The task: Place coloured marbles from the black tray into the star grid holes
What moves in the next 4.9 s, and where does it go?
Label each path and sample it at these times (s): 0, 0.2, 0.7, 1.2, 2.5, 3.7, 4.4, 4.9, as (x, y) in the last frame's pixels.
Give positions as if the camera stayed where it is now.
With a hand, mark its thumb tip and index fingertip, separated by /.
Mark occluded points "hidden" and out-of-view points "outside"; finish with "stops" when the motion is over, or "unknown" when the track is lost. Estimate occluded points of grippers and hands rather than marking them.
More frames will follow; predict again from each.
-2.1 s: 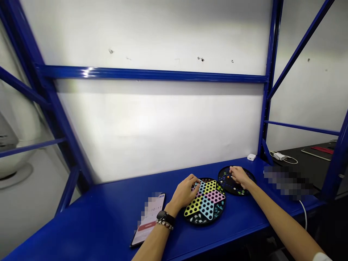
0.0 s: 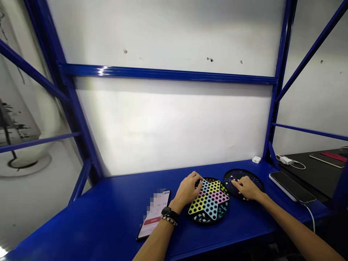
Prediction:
left hand: (201, 180)/(203, 181) (194, 174)/(197, 174) (189, 170)/(192, 170) (190, 170)/(192, 171) (182, 168)/(187, 169) (188, 169)/(191, 171) (192, 183)/(196, 185) (189, 179)/(195, 178)
right hand: (230, 180)/(240, 194) (209, 170)/(215, 183) (188, 183)/(189, 183) (190, 181)/(193, 182) (186, 197)/(185, 197) (196, 180)/(197, 180) (242, 195)/(240, 190) (238, 187)/(238, 191)

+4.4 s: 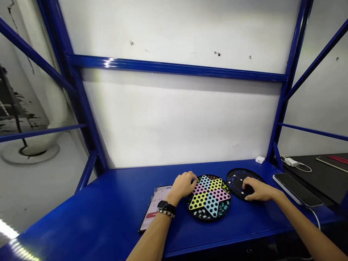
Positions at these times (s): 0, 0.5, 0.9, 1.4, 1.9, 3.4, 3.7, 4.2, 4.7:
round black tray lid with printed game board: (246, 184) (247, 181) (220, 184) (209, 196) (208, 197) (209, 200) (208, 203) (207, 209) (217, 186)
left hand: (194, 180)/(198, 183) (192, 176)/(197, 175) (189, 163)/(196, 168) (197, 179)/(198, 174) (204, 184)/(202, 175) (200, 178)/(197, 178) (201, 181)/(199, 181) (203, 182)/(198, 184) (195, 165)/(199, 172)
right hand: (244, 195)/(243, 190) (240, 187)/(240, 191) (230, 154)/(234, 163) (217, 171)/(218, 177) (208, 185)/(209, 175) (212, 182)/(215, 177) (210, 184)/(215, 180) (208, 188)/(211, 180) (230, 160)/(232, 166)

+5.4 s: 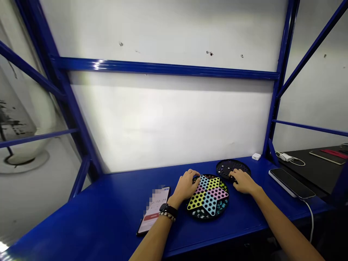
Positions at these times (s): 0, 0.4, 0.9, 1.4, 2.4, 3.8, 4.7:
round black tray lid with printed game board: (233, 171) (240, 178) (244, 184) stops
right hand: (236, 182)/(230, 178) (232, 185)/(233, 187) (220, 186)/(220, 183) (216, 182)/(222, 189) (225, 174)/(227, 177) (224, 172)/(225, 177) (219, 178)/(222, 187)

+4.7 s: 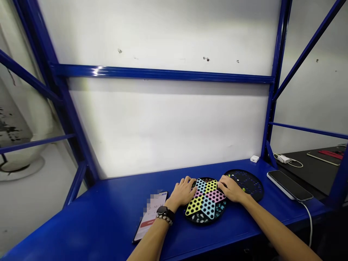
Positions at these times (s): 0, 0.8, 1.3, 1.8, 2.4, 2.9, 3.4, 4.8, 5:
small greenish glass marble: hidden hidden hidden (135, 172) (135, 172) (135, 172) (135, 161) hidden hidden
left hand: (195, 186)/(196, 182) (196, 182)/(192, 189) (197, 180)/(189, 191) (196, 180)/(189, 191) (216, 178)/(213, 177) (127, 180)/(120, 182) (131, 171)/(131, 177) (188, 189)/(192, 188) (189, 188)/(192, 186)
right hand: (217, 182)/(220, 191) (217, 183)/(221, 191) (217, 184)/(222, 192) (217, 184)/(222, 192) (208, 167)/(207, 176) unknown

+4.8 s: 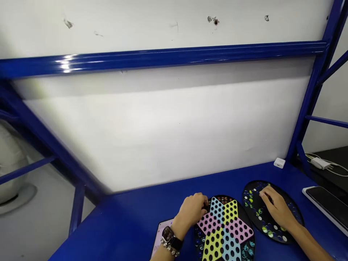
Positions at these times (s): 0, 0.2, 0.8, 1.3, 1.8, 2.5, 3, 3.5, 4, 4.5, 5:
left hand: (203, 211)/(208, 208) (205, 209)/(207, 204) (207, 204)/(210, 201) (238, 211)/(240, 212) (196, 213)/(202, 212) (201, 205)/(205, 208) (243, 198)/(245, 198) (225, 194)/(225, 193) (223, 198)/(219, 197) (201, 196)/(205, 195) (203, 195)/(206, 200)
right hand: (260, 193)/(262, 201) (260, 195)/(261, 203) (262, 192)/(265, 203) (238, 204)/(234, 217) (254, 194)/(250, 192) (260, 190)/(255, 191) (266, 186)/(261, 188) (267, 184)/(263, 189) (240, 197)/(237, 198) (218, 198)/(217, 198) (216, 196)/(224, 204)

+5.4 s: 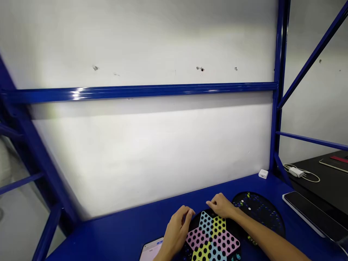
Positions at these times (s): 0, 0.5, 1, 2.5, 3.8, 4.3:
left hand: (192, 208)/(194, 217) (215, 212)/(218, 213) (221, 212)/(217, 216) (196, 229)/(200, 232) (187, 254)/(190, 248) (186, 251)/(190, 251)
right hand: (206, 200)/(218, 209) (234, 193)/(243, 205) (240, 184)/(241, 198) (235, 206)/(235, 212) outside/(236, 256) (237, 252)/(239, 260)

